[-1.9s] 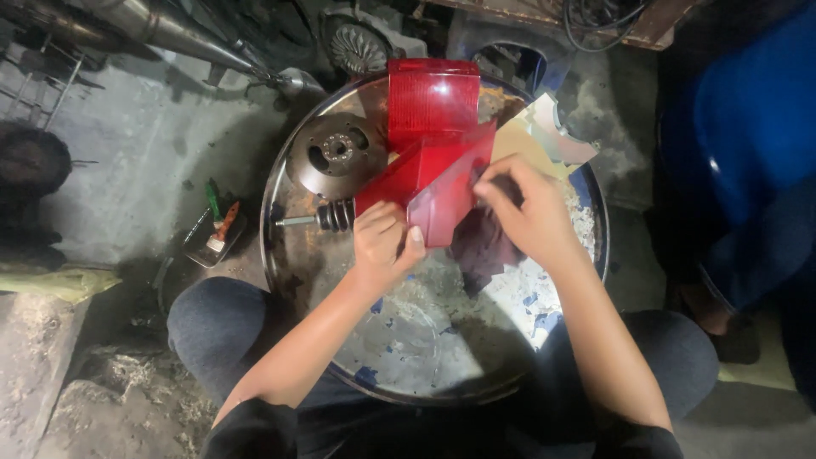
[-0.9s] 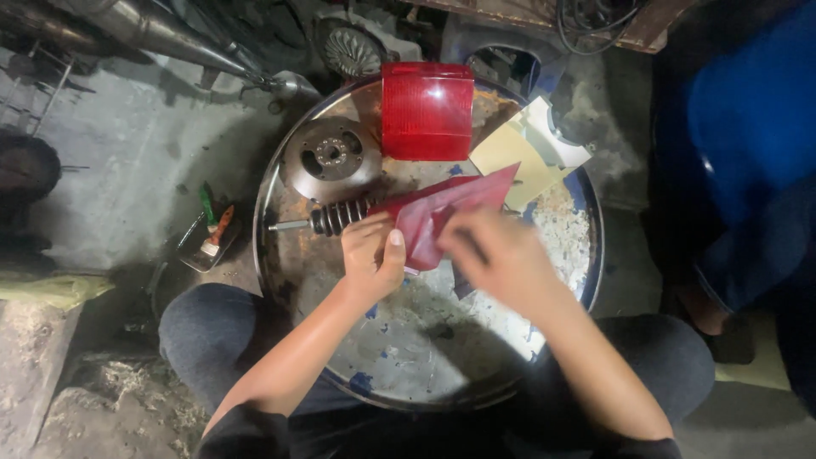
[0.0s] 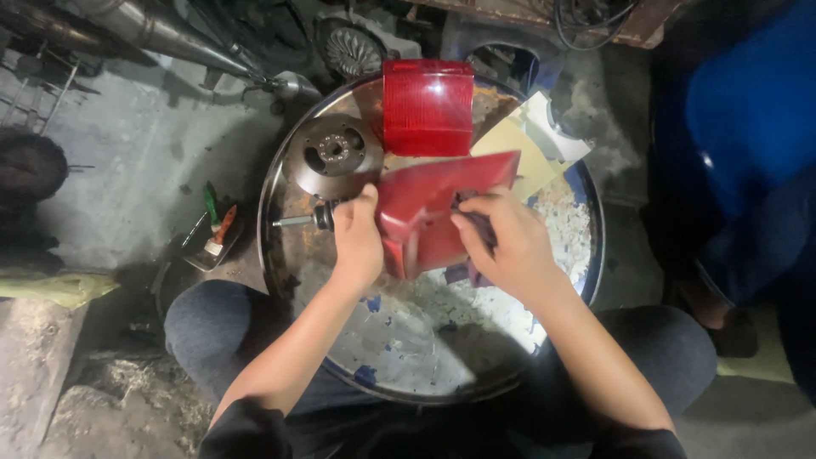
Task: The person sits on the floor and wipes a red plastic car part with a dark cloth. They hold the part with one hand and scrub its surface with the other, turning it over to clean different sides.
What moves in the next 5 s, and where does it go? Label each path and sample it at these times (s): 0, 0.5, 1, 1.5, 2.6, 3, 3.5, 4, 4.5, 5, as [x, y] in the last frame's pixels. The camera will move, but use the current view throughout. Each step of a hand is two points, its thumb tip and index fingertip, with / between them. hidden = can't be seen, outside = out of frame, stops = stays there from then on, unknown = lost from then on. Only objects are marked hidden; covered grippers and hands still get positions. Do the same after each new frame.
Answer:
opaque red plastic cover: [433, 208] [400, 190] [392, 171] [401, 194] [430, 242] [389, 177] [419, 219] [398, 193] [408, 207] [407, 212]
dark purple cloth: [472, 249] [470, 253] [464, 248] [474, 247] [506, 252] [472, 250] [489, 247] [470, 246] [480, 242] [485, 246]
left hand: [370, 192]/[375, 223] [324, 172]/[338, 183] [302, 164]/[320, 170] [327, 169]/[340, 179] [381, 184]/[381, 209] [324, 161]/[333, 174] [357, 174]/[360, 187] [339, 168]/[347, 176] stops
right hand: [459, 221]/[464, 208] [443, 231]/[449, 220] [464, 209]/[462, 207] [480, 201]/[480, 195] [497, 191]/[503, 184] [473, 218]/[473, 206] [491, 198]/[487, 189] [476, 207]/[474, 198] [486, 205]/[492, 200] [482, 211]/[485, 206]

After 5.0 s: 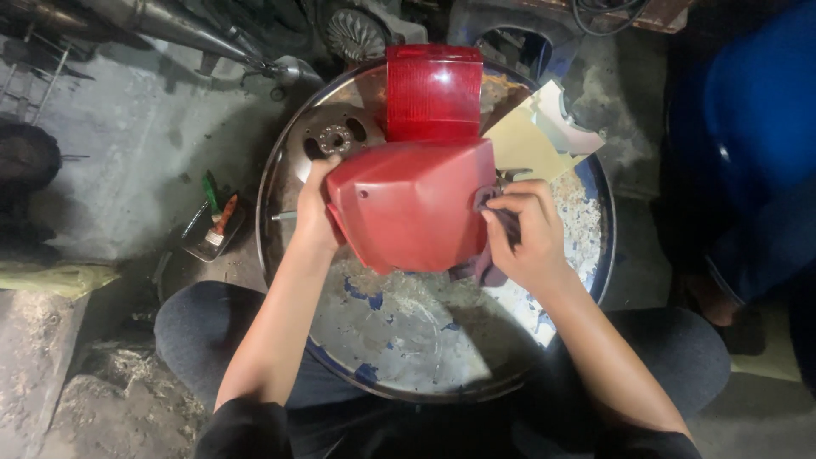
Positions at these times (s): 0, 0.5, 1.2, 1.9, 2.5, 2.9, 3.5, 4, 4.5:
opaque red plastic cover: [411, 205] [395, 185] [394, 182] [417, 224] [440, 236] [443, 243] [440, 242] [436, 260] [400, 271]
dark purple cloth: [492, 245] [481, 244] [483, 248] [499, 248] [499, 255] [503, 269] [517, 268] [515, 272] [501, 266]
left hand: [337, 161]/[344, 171] [308, 156]/[324, 163] [318, 147]/[326, 151] [357, 171]/[354, 189] [396, 226]/[381, 262] [417, 223]/[396, 259] [400, 211]/[392, 260] [407, 213]/[389, 255] [379, 218]/[355, 255]
right hand: [489, 208]/[493, 202] [492, 209]/[495, 204] [488, 205]/[492, 201] [505, 197]/[507, 194] [508, 200]/[511, 194] [477, 228]/[478, 220] [493, 242]/[488, 237] [488, 258]/[486, 254] [486, 276]/[488, 274]

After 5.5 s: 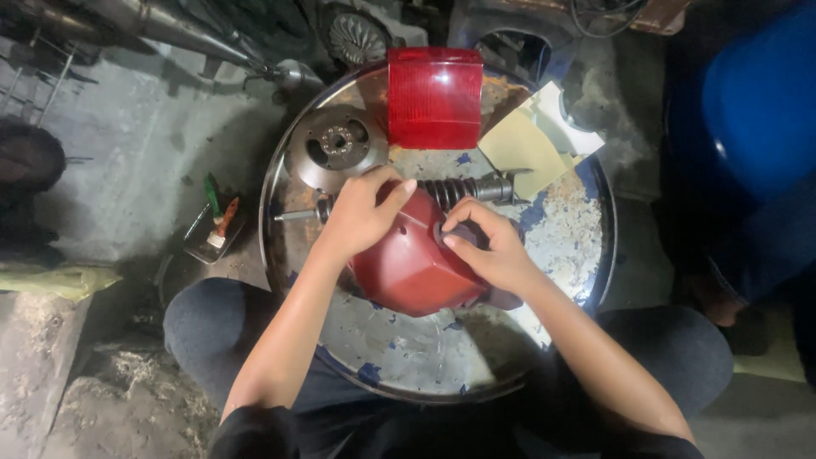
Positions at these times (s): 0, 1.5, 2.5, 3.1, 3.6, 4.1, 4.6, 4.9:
opaque red plastic cover: [414, 258] [426, 268] [420, 237] [385, 160] [401, 139] [420, 167] [426, 165] [424, 150]
dark purple cloth: [487, 261] [495, 275] [504, 249] [499, 199] [478, 218] [476, 241] [482, 233] [469, 234]
left hand: [412, 186]/[408, 190] [419, 208]/[417, 215] [386, 185]/[388, 190] [296, 145]/[303, 152] [292, 147]/[322, 141] [321, 162]/[346, 153] [335, 174]/[354, 165] [332, 183]/[349, 175]
right hand: [444, 237]/[446, 232] [466, 251]/[463, 246] [492, 247]/[487, 240] [553, 171]/[568, 162] [501, 204]/[507, 197] [495, 210]/[482, 241] [468, 231]/[477, 224] [479, 199]/[483, 194]

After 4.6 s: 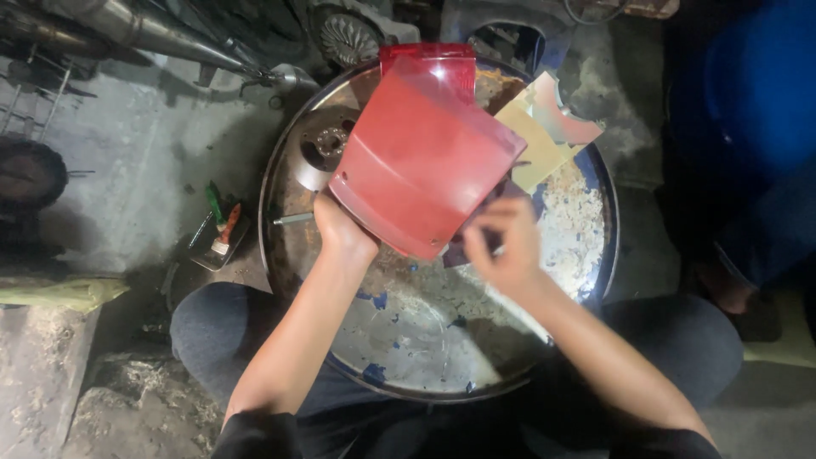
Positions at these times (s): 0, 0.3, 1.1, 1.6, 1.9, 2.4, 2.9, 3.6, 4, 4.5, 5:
opaque red plastic cover: [423, 163] [421, 148] [403, 148] [445, 174] [439, 170] [434, 161] [439, 160] [449, 181] [433, 206] [409, 210] [423, 198]
dark purple cloth: [482, 229] [469, 231] [453, 238] [454, 261] [451, 254] [442, 254] [445, 258] [445, 261] [460, 269] [462, 256] [479, 239]
left hand: [332, 177]/[351, 166] [330, 186]/[347, 177] [310, 168]/[326, 155] [385, 205]/[406, 218] [374, 207]/[394, 221] [401, 214]/[409, 225] [385, 215]/[401, 225] [393, 220]/[396, 234] [398, 231]/[395, 245] [371, 227]/[371, 250] [364, 207]/[378, 233]
right hand: [468, 228]/[477, 220] [478, 195]/[481, 190] [446, 218]/[445, 213] [451, 221]/[451, 213] [444, 233]/[448, 227] [441, 238]/[442, 235] [455, 232]/[450, 227] [456, 236]/[456, 230] [476, 210]/[481, 205] [479, 188]/[487, 184] [498, 171]/[504, 168]

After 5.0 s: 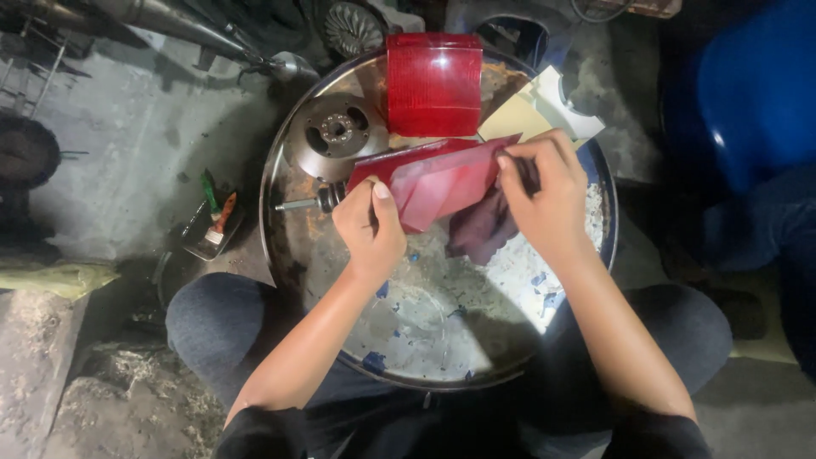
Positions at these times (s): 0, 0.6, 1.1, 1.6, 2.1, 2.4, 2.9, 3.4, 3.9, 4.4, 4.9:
opaque red plastic cover: [431, 181] [446, 171] [443, 172] [432, 171] [441, 179] [442, 179] [438, 181] [438, 181] [440, 180] [441, 185] [437, 188]
dark purple cloth: [485, 224] [451, 245] [452, 238] [457, 230] [490, 225] [478, 232] [478, 227] [477, 230] [472, 235] [477, 236] [480, 235]
left hand: [373, 188]/[384, 216] [404, 189]/[407, 213] [397, 185]/[401, 212] [382, 183]/[385, 214] [415, 194]/[408, 226] [421, 197]/[411, 227] [411, 190]/[404, 222] [414, 194]/[407, 229] [418, 198]/[411, 231] [413, 197]/[408, 230] [409, 194]/[405, 228]
right hand: [505, 157]/[512, 153] [437, 230]/[435, 228] [450, 205]/[450, 199] [468, 186]/[467, 178] [511, 147]/[515, 146] [473, 185]/[474, 179] [492, 163]/[494, 158] [493, 168]/[491, 163] [477, 188]/[476, 181] [468, 193]/[465, 188] [483, 178]/[480, 172]

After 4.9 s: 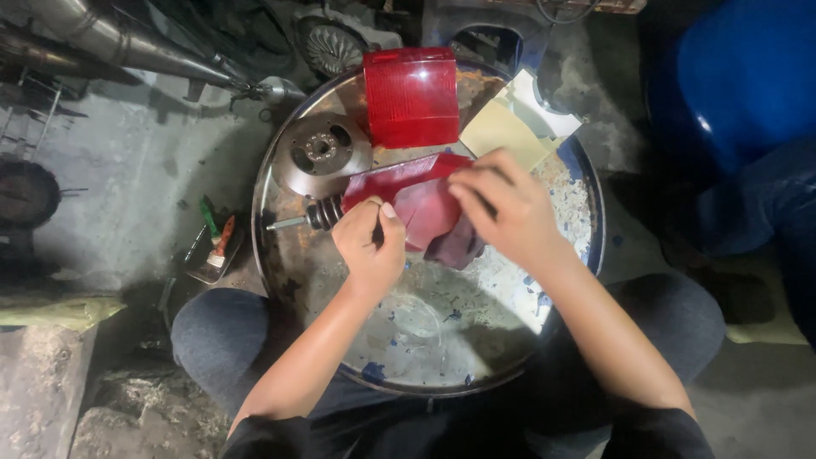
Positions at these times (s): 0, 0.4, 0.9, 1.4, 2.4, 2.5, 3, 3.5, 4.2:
opaque red plastic cover: [411, 198] [400, 198] [390, 181] [401, 170] [378, 147] [383, 140] [391, 137] [377, 154] [378, 156]
dark purple cloth: [456, 240] [451, 241] [444, 221] [462, 214] [459, 216] [463, 213] [513, 180] [424, 171] [439, 178]
left hand: [384, 206]/[384, 239] [368, 201]/[371, 234] [362, 186]/[365, 221] [311, 157]/[322, 177] [293, 133]/[305, 137] [295, 143]/[314, 139] [298, 141]/[331, 143] [301, 146]/[316, 149] [299, 158]/[316, 152]
right hand: [455, 185]/[452, 179] [441, 186]/[442, 180] [436, 164]/[436, 150] [484, 173]/[493, 161] [463, 230]/[481, 235] [476, 221]/[486, 217] [556, 205]/[574, 209] [413, 249]/[387, 189] [428, 255]/[431, 202]

